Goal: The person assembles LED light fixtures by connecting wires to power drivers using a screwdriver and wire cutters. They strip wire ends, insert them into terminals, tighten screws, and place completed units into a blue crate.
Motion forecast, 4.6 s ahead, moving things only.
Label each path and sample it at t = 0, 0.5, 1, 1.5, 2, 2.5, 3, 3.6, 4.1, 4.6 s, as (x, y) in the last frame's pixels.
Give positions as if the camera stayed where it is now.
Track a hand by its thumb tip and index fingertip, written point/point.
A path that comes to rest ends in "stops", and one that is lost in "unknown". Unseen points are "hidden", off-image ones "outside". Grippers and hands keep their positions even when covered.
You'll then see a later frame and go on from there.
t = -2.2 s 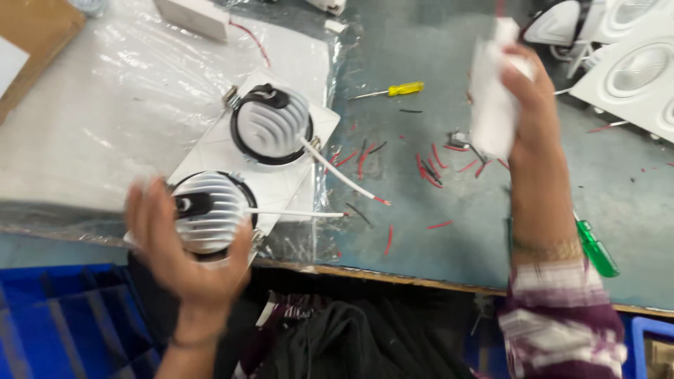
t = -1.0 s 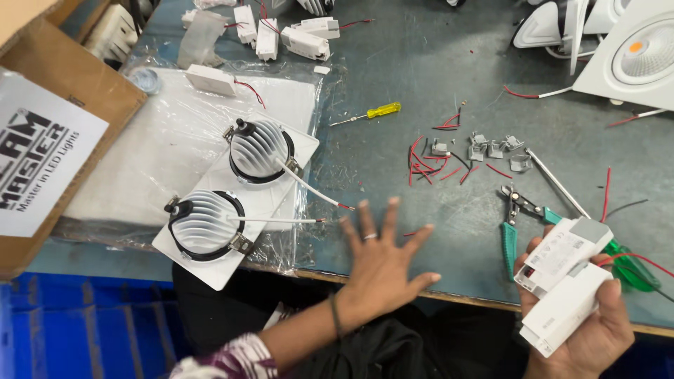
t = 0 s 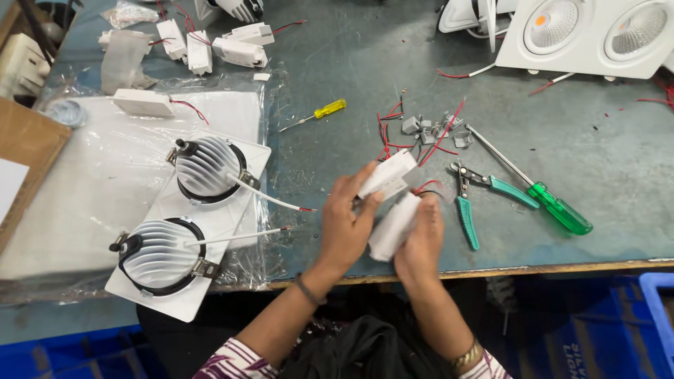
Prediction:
white LED driver: (388, 176) (374, 218) (367, 223) (334, 208) (327, 209) (317, 202) stops
white LED driver: (395, 226) (398, 148) (312, 153) stops
small yellow screwdriver: (317, 114) (317, 114) (317, 114) (317, 114) (317, 114) (317, 114) (317, 114) (392, 78) (421, 144) (378, 167)
white lamp cable: (263, 196) (263, 196) (263, 190) (251, 192) (251, 207) (246, 209) (257, 197) (266, 191) stops
left hand: (379, 196)/(371, 168) (374, 249)/(368, 235) (297, 217)/(304, 200) (297, 224)/(298, 213) (299, 232)/(299, 223) (273, 236)/(272, 235) (292, 218)/(289, 218) (306, 211)/(307, 209) (309, 208)/(310, 208) (312, 208)/(312, 209)
right hand: (435, 200)/(413, 198) (404, 141)/(428, 85) (379, 209)/(371, 178) (347, 223)/(342, 189) (343, 225)/(336, 190) (496, 188)/(502, 174) (331, 101)/(305, 72) (410, 97)/(405, 88) (452, 136)/(445, 128) (385, 165)/(415, 121)

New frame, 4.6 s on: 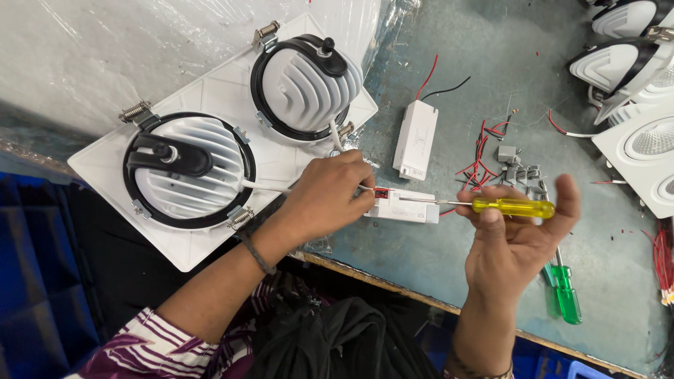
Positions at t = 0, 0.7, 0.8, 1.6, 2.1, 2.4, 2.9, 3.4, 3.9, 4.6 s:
small yellow screwdriver: (479, 205) (459, 197) (457, 195) (432, 186) (430, 193) (483, 214) (438, 205) stops
left hand: (368, 193)/(363, 191) (371, 192)/(364, 190) (372, 192)/(365, 191) (373, 192)/(366, 190) (372, 191)/(366, 190) (368, 194)/(365, 189) (376, 209)/(366, 206) (368, 217)/(360, 208) stops
right hand: (490, 209)/(551, 187) (459, 202)/(506, 178) (460, 199)/(508, 180) (437, 192)/(475, 174) (426, 200)/(462, 189) (510, 194)/(527, 169) (449, 183)/(459, 165) (449, 185)/(462, 167) stops

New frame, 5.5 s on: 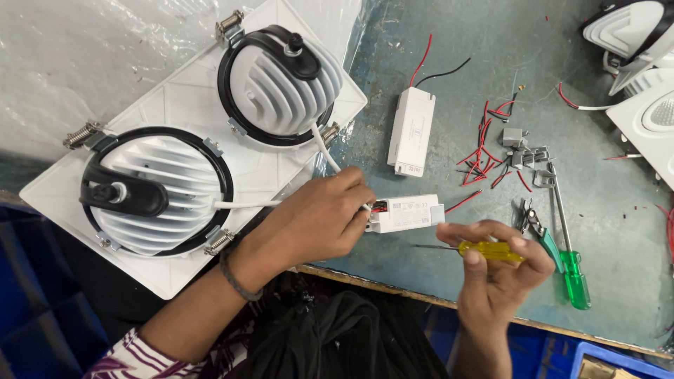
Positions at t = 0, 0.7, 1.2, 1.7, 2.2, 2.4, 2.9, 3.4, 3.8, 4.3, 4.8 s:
white LED driver: (411, 132) (411, 132) (411, 132) (411, 132) (411, 132) (411, 132) (407, 126) (446, 277) (399, 285) (405, 287) (368, 255)
small yellow screwdriver: (469, 249) (449, 214) (445, 217) (439, 215) (432, 219) (488, 218) (423, 117) (456, 272) (437, 313) (440, 297) (400, 263)
white lamp cable: (329, 157) (334, 149) (335, 150) (335, 159) (331, 155) (330, 156) (336, 174) stops
white lamp cable: (250, 204) (250, 204) (250, 204) (250, 204) (250, 204) (250, 204) (273, 218) (275, 224) (275, 224) (258, 204) (231, 210)
left hand: (362, 218)/(365, 206) (370, 205)/(368, 205) (372, 207)/(368, 203) (370, 212)/(365, 211) (368, 209)/(365, 206) (369, 204)/(371, 201) (310, 253)/(309, 232) (429, 306)/(422, 241) (381, 306)/(394, 252) (315, 227)/(322, 208) (325, 243)/(321, 239)
right hand: (468, 246)/(507, 231) (447, 216)/(500, 203) (447, 220)/(490, 212) (437, 217)/(476, 214) (424, 220)/(461, 213) (474, 217)/(514, 216) (382, 124)/(434, 90) (448, 265)/(437, 246) (407, 304)/(416, 280) (406, 295)/(424, 253) (367, 264)/(380, 224)

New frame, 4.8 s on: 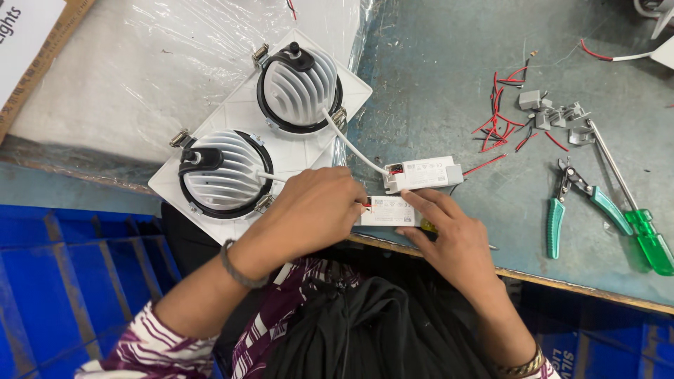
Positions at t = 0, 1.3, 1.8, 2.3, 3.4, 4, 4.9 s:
small yellow screwdriver: (432, 226) (492, 236) (494, 231) (452, 205) (416, 198) (414, 208) (406, 208)
white lamp cable: (276, 178) (288, 178) (288, 179) (297, 181) (302, 181) (303, 182) (301, 190)
left hand: (355, 206)/(353, 206) (352, 208)/(347, 202) (357, 206)/(353, 202) (346, 212)/(348, 209) (352, 218)/(352, 212) (354, 220)/(355, 210) (353, 224)/(357, 210)
right hand: (401, 231)/(407, 193) (484, 243)/(495, 192) (496, 226)/(539, 200) (455, 212)/(502, 184) (424, 204)/(448, 176) (420, 212)/(447, 200) (411, 217)/(436, 198)

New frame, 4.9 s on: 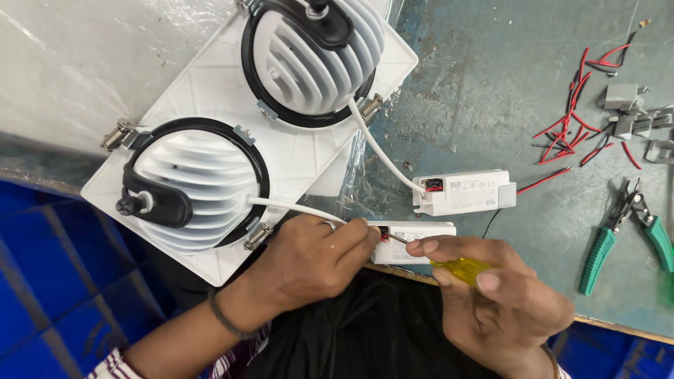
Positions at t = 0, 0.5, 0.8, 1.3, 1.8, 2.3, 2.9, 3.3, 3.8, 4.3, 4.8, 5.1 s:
white LED driver: (413, 242) (413, 242) (401, 244) (410, 240) (400, 235) (414, 240) (405, 244) (405, 243) (410, 248) (404, 251) (423, 235) (413, 246)
small yellow screwdriver: (442, 261) (529, 252) (441, 253) (460, 240) (448, 213) (465, 225) (462, 241) (457, 231) (472, 242) (460, 238) (464, 200) (482, 228)
white lamp cable: (300, 208) (294, 191) (304, 187) (307, 179) (314, 180) (317, 178) (321, 172) (320, 171) (318, 174) (317, 175) (333, 180) (330, 176)
left hand: (363, 247)/(369, 231) (359, 230)/(371, 222) (371, 237)/(377, 231) (384, 229)/(380, 220) (389, 226)/(386, 219) (391, 230)/(386, 223) (396, 215)/(392, 209) (393, 215)/(391, 208) (395, 216)/(393, 209) (396, 216)/(391, 206) (393, 231)/(396, 225) (401, 225)/(397, 213)
right hand: (443, 264)/(493, 272) (487, 241)/(496, 237) (400, 265)/(406, 216) (410, 256)/(411, 208) (406, 218)/(413, 213) (439, 211)/(436, 208) (433, 224)/(408, 217) (431, 215)/(409, 211) (433, 222)/(422, 207) (430, 227)/(406, 211) (430, 218)/(441, 226) (440, 224)/(422, 206)

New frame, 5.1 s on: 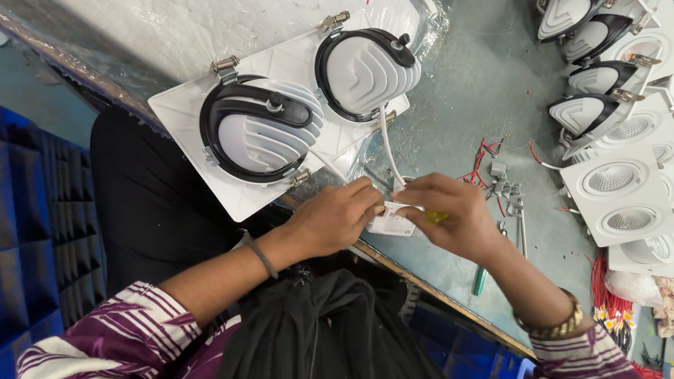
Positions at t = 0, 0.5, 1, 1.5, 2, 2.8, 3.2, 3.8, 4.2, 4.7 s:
white LED driver: (393, 220) (389, 225) (394, 223) (385, 217) (376, 215) stops
small yellow screwdriver: (435, 216) (424, 221) (423, 240) (413, 224) (404, 220) stops
white lamp cable: (331, 166) (329, 162) (325, 163) (312, 166) (303, 173) (305, 172) (306, 167) stops
left hand: (378, 212)/(376, 204) (379, 205)/(373, 200) (377, 209)/(372, 204) (364, 221)/(361, 213) (347, 213)/(358, 203) (351, 218)/(356, 207) (362, 209)/(358, 200) (358, 207)/(355, 200) (355, 206)/(354, 198) (343, 209)/(350, 199)
right hand: (406, 214)/(399, 196) (404, 211)/(390, 201) (391, 246)/(406, 194) (392, 231)/(386, 196) (386, 231)/(380, 192) stops

